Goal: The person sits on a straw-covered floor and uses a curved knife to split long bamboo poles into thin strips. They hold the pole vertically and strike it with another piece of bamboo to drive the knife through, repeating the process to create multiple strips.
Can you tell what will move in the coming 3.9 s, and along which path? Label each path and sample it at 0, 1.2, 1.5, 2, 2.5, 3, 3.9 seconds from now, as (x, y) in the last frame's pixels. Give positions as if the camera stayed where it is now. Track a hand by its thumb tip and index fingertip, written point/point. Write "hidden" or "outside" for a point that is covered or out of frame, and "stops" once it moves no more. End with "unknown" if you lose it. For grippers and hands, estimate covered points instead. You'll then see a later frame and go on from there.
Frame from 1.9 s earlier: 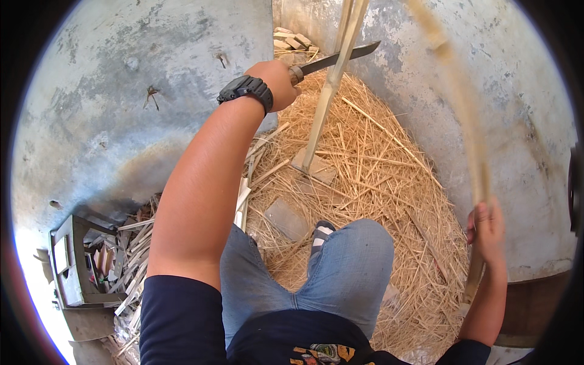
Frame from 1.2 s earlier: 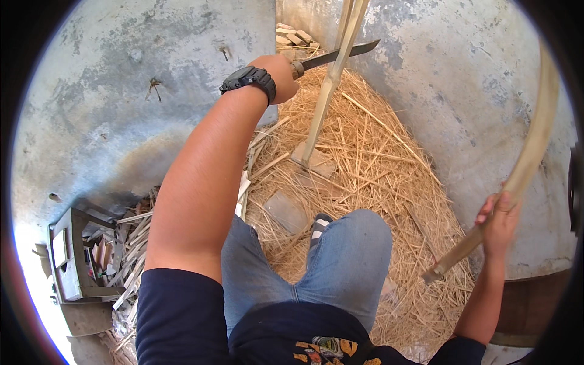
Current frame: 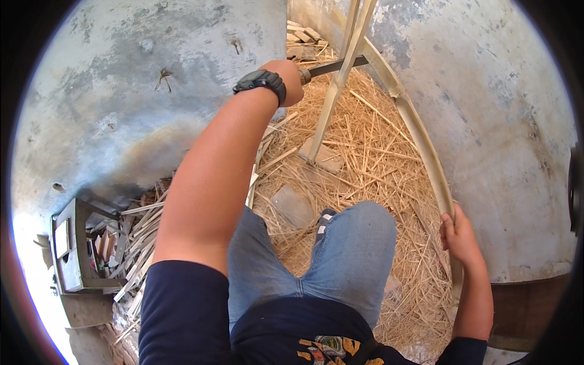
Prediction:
curved knife with wooden handle: (330, 67) (334, 48) (333, 54) (323, 53) (324, 57) (326, 57) (337, 60)
long partly split bamboo pole: (340, 78) (341, 82) (338, 81) (332, 69) (334, 73) (334, 72) (342, 74)
flat bamboo striking stick: (420, 135) (510, 136) (503, 139) (423, 120) (415, 126) (418, 121) (529, 132)
left hand: (298, 91)/(286, 84) (309, 72)/(295, 63) (305, 77)/(293, 69) (294, 80)/(280, 74) (297, 81)/(284, 75) (297, 82)/(284, 76) (309, 88)/(298, 82)
right hand: (448, 211)/(447, 212) (499, 193)/(491, 189) (493, 191)/(485, 187) (453, 188)/(452, 192) (450, 191)/(449, 190) (452, 185)/(451, 181) (493, 172)/(486, 168)

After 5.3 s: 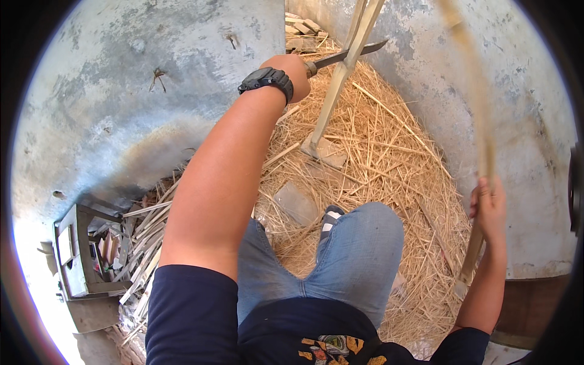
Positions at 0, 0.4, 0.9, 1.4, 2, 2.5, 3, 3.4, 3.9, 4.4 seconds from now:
curved knife with wooden handle: (336, 58) (336, 60) (334, 63) (335, 58) (345, 63) (337, 63) (342, 65) (340, 69) (340, 68) (346, 72)
long partly split bamboo pole: (342, 71) (344, 72) (342, 75) (343, 72) (354, 76) (347, 75) (352, 76) (350, 78) (351, 74) (357, 79)
flat bamboo striking stick: (483, 123) (424, 123) (417, 125) (503, 145) (482, 129) (420, 134) (475, 147) (493, 138) (415, 139) (524, 146)
left hand: (302, 84)/(292, 79) (304, 84)/(292, 79) (300, 82)/(291, 78) (299, 80)/(288, 74) (319, 86)/(299, 76) (310, 87)/(296, 77) (312, 90)/(297, 82) (312, 94)/(298, 86) (317, 94)/(297, 87) (326, 95)/(302, 89)
right hand: (481, 179)/(475, 177) (448, 190)/(446, 191) (445, 186)/(443, 185) (474, 178)/(470, 173) (478, 175)/(469, 176) (441, 200)/(440, 203) (466, 184)/(461, 184) (480, 181)/(473, 183) (431, 204)/(430, 205) (495, 179)/(486, 179)

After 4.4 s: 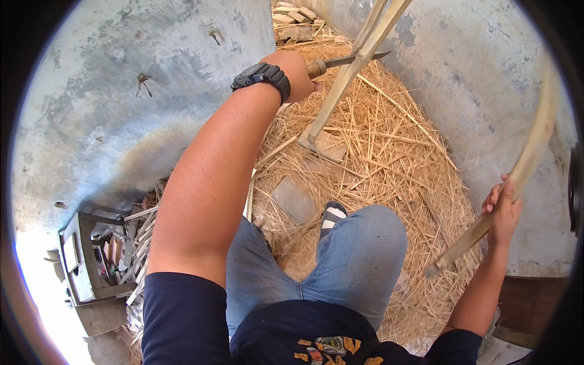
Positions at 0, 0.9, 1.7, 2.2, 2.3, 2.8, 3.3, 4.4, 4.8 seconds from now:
curved knife with wooden handle: (339, 61) (329, 67) (329, 70) (329, 73) (326, 73) (324, 77) (322, 74) (319, 75) (311, 70)
long partly split bamboo pole: (351, 69) (346, 68) (344, 71) (346, 70) (343, 71) (343, 71) (337, 73) (336, 66) (326, 65)
flat bamboo striking stick: (537, 146) (414, 133) (445, 130) (415, 134) (434, 134) (404, 131) (512, 166) (413, 130) (507, 138)
left hand: (317, 88)/(291, 83) (310, 94)/(287, 89) (310, 99)/(289, 96) (311, 100)/(291, 97) (309, 101)/(289, 98) (307, 104)/(289, 100) (304, 103)/(286, 99) (305, 103)/(287, 100) (298, 100)/(282, 100)
right hand: (505, 180)/(495, 179) (432, 196)/(430, 198) (453, 188)/(449, 193) (432, 195)/(429, 200) (445, 189)/(441, 194) (428, 188)/(428, 190) (487, 168)/(479, 167) (437, 192)/(433, 195) (471, 180)/(466, 183)

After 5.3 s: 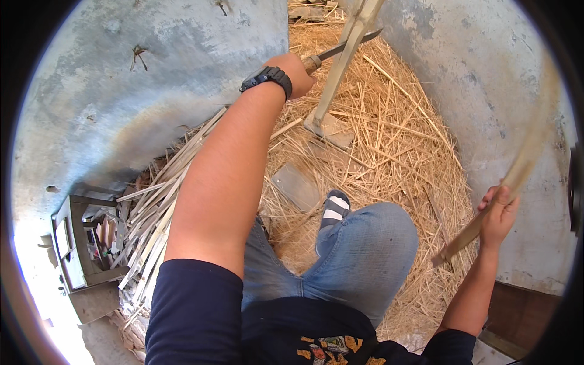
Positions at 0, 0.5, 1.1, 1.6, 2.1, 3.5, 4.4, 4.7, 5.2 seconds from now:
curved knife with wooden handle: (331, 52) (330, 56) (333, 61) (333, 57) (332, 53) (334, 62) (332, 64) (333, 65) (327, 66)
long partly split bamboo pole: (348, 47) (348, 46) (353, 48) (351, 48) (345, 53) (349, 52) (345, 56) (347, 55) (341, 58)
flat bamboo striking stick: (531, 151) (479, 123) (477, 126) (412, 127) (498, 137) (407, 122) (489, 120) (409, 128) (518, 140)
left hand: (314, 81)/(294, 80) (312, 85)/(295, 83) (316, 89)/(300, 85) (316, 81)/(299, 80) (314, 80)/(298, 80) (316, 88)/(302, 86) (311, 90)/(300, 90) (314, 90)/(303, 89) (310, 92)/(298, 91)
right hand: (502, 186)/(493, 187) (473, 188)/(468, 194) (473, 186)/(468, 189) (432, 187)/(432, 188) (468, 167)/(462, 168) (428, 176)/(429, 179) (477, 158)/(471, 160) (431, 176)/(432, 177) (489, 154)/(480, 153)

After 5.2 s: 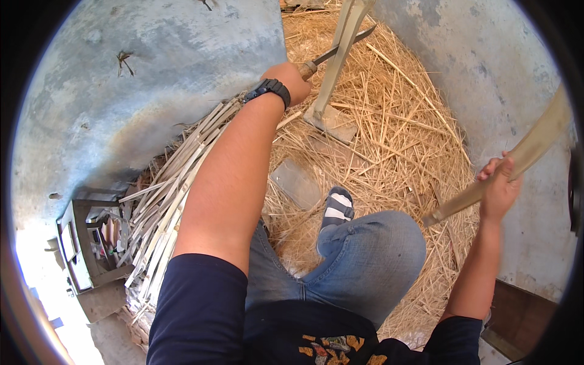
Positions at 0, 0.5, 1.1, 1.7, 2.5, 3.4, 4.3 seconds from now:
curved knife with wooden handle: (326, 57) (328, 58) (325, 60) (323, 62) (324, 66) (321, 72) (277, 90)
long partly split bamboo pole: (340, 47) (342, 47) (340, 51) (337, 54) (350, 13) (347, 21) (243, 27)
flat bamboo striking stick: (534, 146) (501, 122) (481, 117) (489, 118) (527, 124) (394, 104) (386, 123)
left hand: (307, 86)/(295, 85) (308, 87)/(295, 85) (309, 89)/(293, 88) (305, 89)/(293, 89) (308, 95)/(293, 91) (307, 97)/(292, 93) (261, 123)/(265, 133)
right hand: (503, 159)/(492, 157) (481, 158)/(473, 162) (471, 158)/(463, 164) (473, 163)/(466, 167) (473, 163)/(463, 165) (416, 174)/(416, 175) (406, 145)/(414, 138)

